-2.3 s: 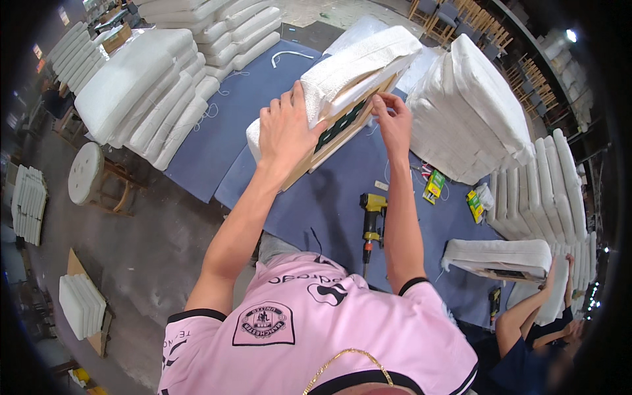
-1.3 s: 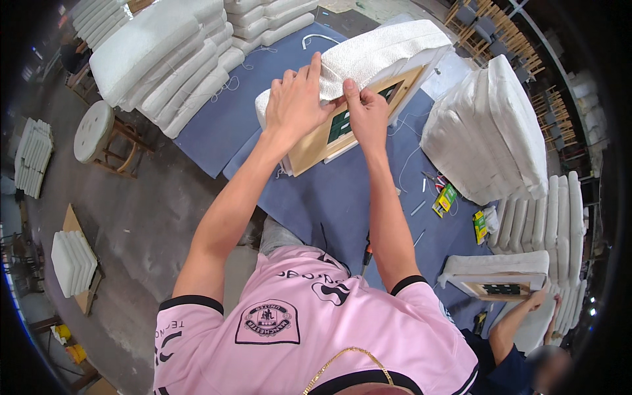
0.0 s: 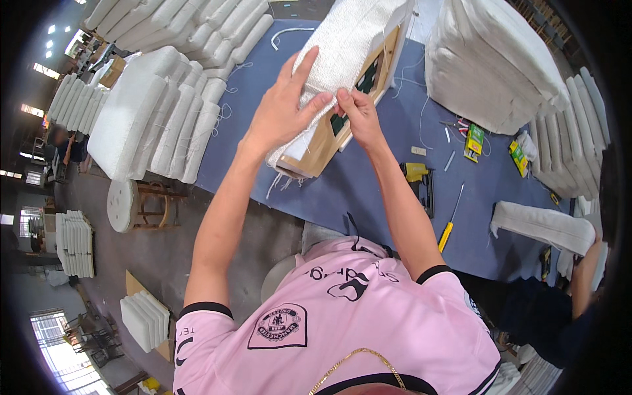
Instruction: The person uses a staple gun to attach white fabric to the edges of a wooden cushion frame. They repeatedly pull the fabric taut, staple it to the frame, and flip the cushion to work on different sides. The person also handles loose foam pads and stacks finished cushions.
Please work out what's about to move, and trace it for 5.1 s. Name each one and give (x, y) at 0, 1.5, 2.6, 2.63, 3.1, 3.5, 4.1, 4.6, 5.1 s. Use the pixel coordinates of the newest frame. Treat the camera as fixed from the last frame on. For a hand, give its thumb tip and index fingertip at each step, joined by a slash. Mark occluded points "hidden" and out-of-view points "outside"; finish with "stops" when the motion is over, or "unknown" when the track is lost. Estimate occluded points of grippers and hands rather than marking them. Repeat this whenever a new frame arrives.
white cushion with wooden frame: (342, 84) (347, 72) (325, 86) (324, 87) (321, 86) (323, 76) (338, 81) (348, 82) (344, 86)
yellow and black staple gun: (418, 181) (418, 181) (420, 159) (414, 157) (382, 111) (369, 108) (388, 156) (398, 189) (400, 189)
left hand: (331, 96)/(315, 50) (332, 84)/(297, 38) (324, 78)/(300, 40) (324, 79)/(301, 40) (327, 81)/(302, 38) (322, 84)/(303, 38) (332, 88)/(300, 41) (308, 75)/(286, 41) (288, 84)/(268, 52)
right hand: (340, 91)/(334, 109) (334, 87)/(326, 102) (417, 164)/(417, 162) (414, 162)/(413, 161) (375, 118)/(376, 124) (362, 118)/(364, 122) (378, 158)/(383, 144) (386, 208)/(387, 192) (388, 206)/(388, 191)

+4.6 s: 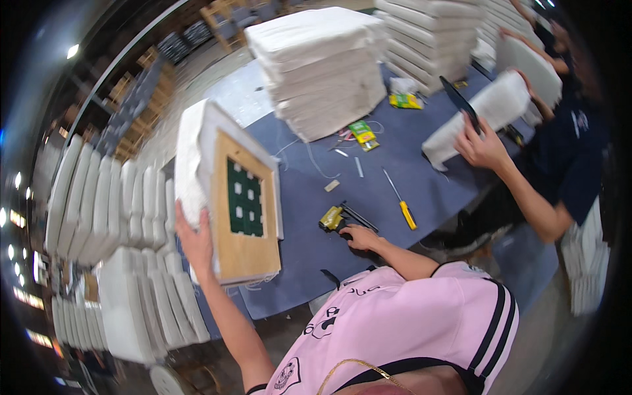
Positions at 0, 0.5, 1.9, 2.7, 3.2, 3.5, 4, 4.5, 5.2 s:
white cushion with wooden frame: (229, 196) (231, 199) (235, 195) (223, 198) (218, 209) (223, 239) (219, 270) (225, 217) (220, 207)
left hand: (203, 212)/(177, 202) (198, 226)/(173, 216) (211, 225)/(184, 212) (223, 221)/(192, 208) (221, 241)/(191, 227) (233, 327)/(194, 318) (195, 365)/(187, 355) (139, 295)/(137, 284) (149, 219)/(151, 232)
right hand: (349, 243)/(340, 232) (350, 240)/(340, 231) (343, 239)/(338, 231) (445, 344)/(451, 322) (389, 295)/(403, 284) (293, 124)/(290, 126) (262, 164)/(248, 163) (185, 279)/(159, 239) (242, 149)/(256, 117)

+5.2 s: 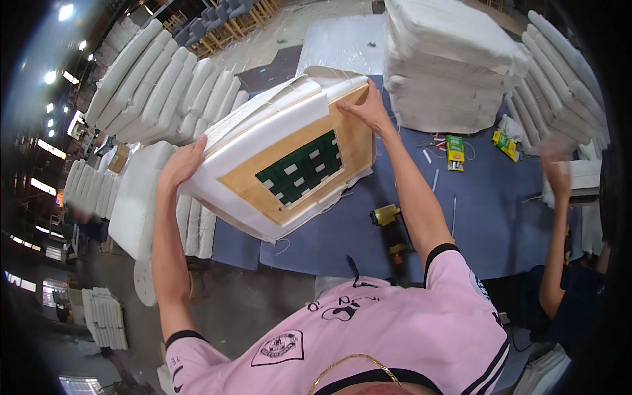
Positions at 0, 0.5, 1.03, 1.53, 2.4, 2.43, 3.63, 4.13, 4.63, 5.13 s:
white cushion with wooden frame: (284, 156) (291, 151) (302, 154) (306, 145) (321, 172) (318, 174) (302, 155) (308, 148) (316, 142) (319, 143)
left hand: (202, 138)/(199, 148) (316, 116)/(294, 92) (341, 142)/(322, 98) (321, 133)/(326, 96) (322, 145)/(343, 109) (321, 144)/(341, 107) (333, 119)/(339, 120) (335, 113)/(340, 117) (338, 101)/(344, 100) (339, 123)/(345, 117)
right hand: (335, 108)/(363, 80) (337, 120)/(369, 91) (329, 101)/(347, 129) (344, 114)/(356, 141) (344, 111)/(339, 139) (342, 109)/(337, 137) (343, 122)/(336, 149) (335, 116)/(330, 146) (344, 136)/(346, 164) (340, 134)/(340, 164)

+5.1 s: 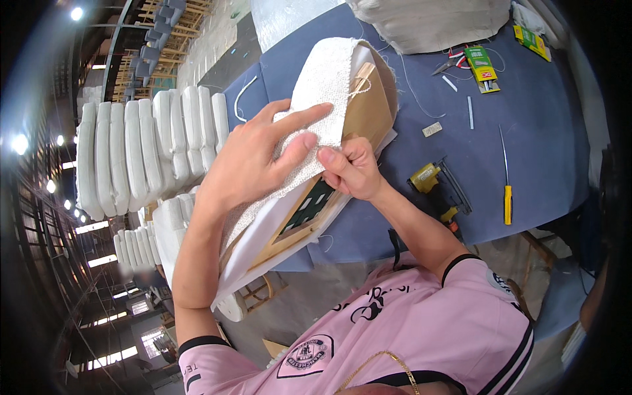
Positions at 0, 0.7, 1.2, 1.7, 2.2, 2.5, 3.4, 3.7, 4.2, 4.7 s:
white cushion with wooden frame: (298, 178) (297, 179) (307, 207) (306, 214) (302, 223) (306, 212) (300, 209) (277, 267) (254, 277) (286, 213)
yellow and black staple gun: (436, 188) (436, 188) (435, 185) (426, 176) (383, 203) (384, 192) (435, 204) (442, 206) stops
left hand: (311, 138)/(318, 111) (306, 132)/(318, 109) (330, 136)/(327, 81) (319, 141)/(301, 84) (313, 147)/(304, 76) (312, 146)/(317, 80) (300, 116)/(262, 65) (198, 161)/(177, 114) (254, 315)/(222, 293) (312, 203)/(237, 224)
right hand: (322, 148)/(341, 185) (322, 133)/(324, 178) (431, 202)/(433, 183) (415, 180)/(423, 156) (366, 208)/(374, 171) (371, 209)/(377, 176) (423, 206)/(419, 185) (302, 259)/(275, 232) (250, 219)/(224, 222) (279, 101)/(299, 100)

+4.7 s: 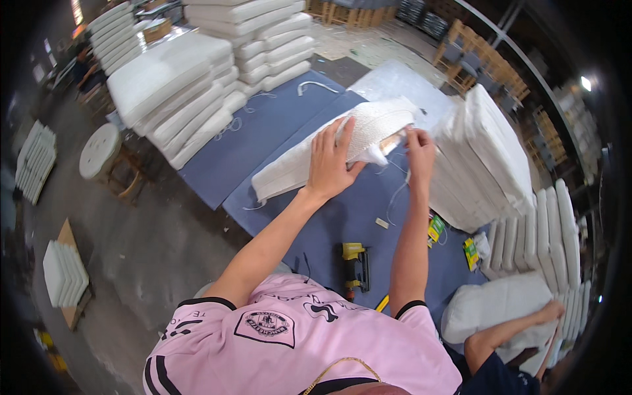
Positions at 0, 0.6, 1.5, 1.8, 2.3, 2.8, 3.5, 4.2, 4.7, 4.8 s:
white cushion with wooden frame: (336, 150) (345, 154) (331, 129) (317, 126) (309, 130) (299, 127) (310, 142) (328, 150) (309, 140) (306, 138)
left hand: (363, 162)/(350, 119) (364, 172)/(358, 111) (326, 156)/(308, 124) (327, 142)/(305, 115) (323, 142)/(298, 115) (314, 119)/(260, 92) (335, 138)/(295, 104) (345, 162)/(321, 122) (327, 144)/(291, 103) (325, 145)/(294, 104)
right hand: (408, 126)/(405, 135) (374, 135)/(378, 155) (376, 71)/(376, 73) (355, 75)/(356, 84) (320, 92)/(320, 97) (265, 94)/(267, 101) (334, 143)/(341, 145) (351, 141)/(361, 150) (330, 130)/(342, 151) (330, 127)/(340, 150)

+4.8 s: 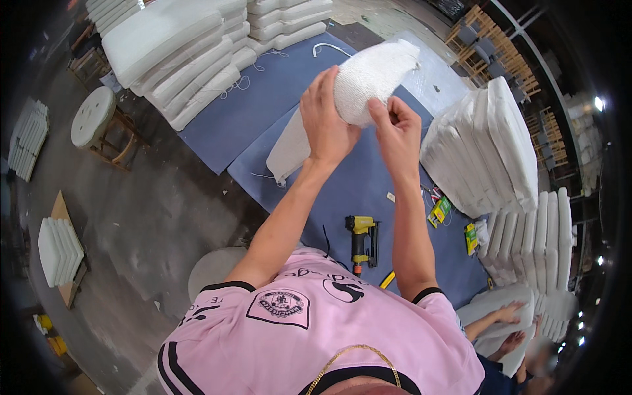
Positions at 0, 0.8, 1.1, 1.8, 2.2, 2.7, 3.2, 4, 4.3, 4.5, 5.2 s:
white cushion with wooden frame: (341, 107) (318, 73) (333, 75) (372, 125) (353, 100) (336, 87) (353, 92) (355, 94) (356, 102) (345, 102) (350, 101)
yellow and black staple gun: (361, 237) (361, 237) (361, 237) (361, 237) (361, 237) (361, 237) (361, 237) (386, 217) (425, 167) (444, 134) (423, 130)
left hand: (357, 115)/(331, 67) (296, 19)/(305, 21) (326, 36)/(333, 38) (357, 83)/(385, 97) (361, 60)/(364, 59) (330, 38)/(333, 36) (323, 70)/(333, 51) (328, 38)/(328, 20) (348, 64)/(348, 43) (348, 66)/(351, 34) (342, 82)/(354, 46)
right hand: (372, 99)/(379, 125) (306, 49)/(307, 66) (326, 64)/(317, 77) (400, 163)/(391, 146) (366, 110)/(354, 100) (336, 77)/(322, 77) (318, 122)/(316, 126) (356, 209)/(371, 198) (373, 160)/(376, 151) (378, 113)/(383, 105) (365, 120)/(371, 108)

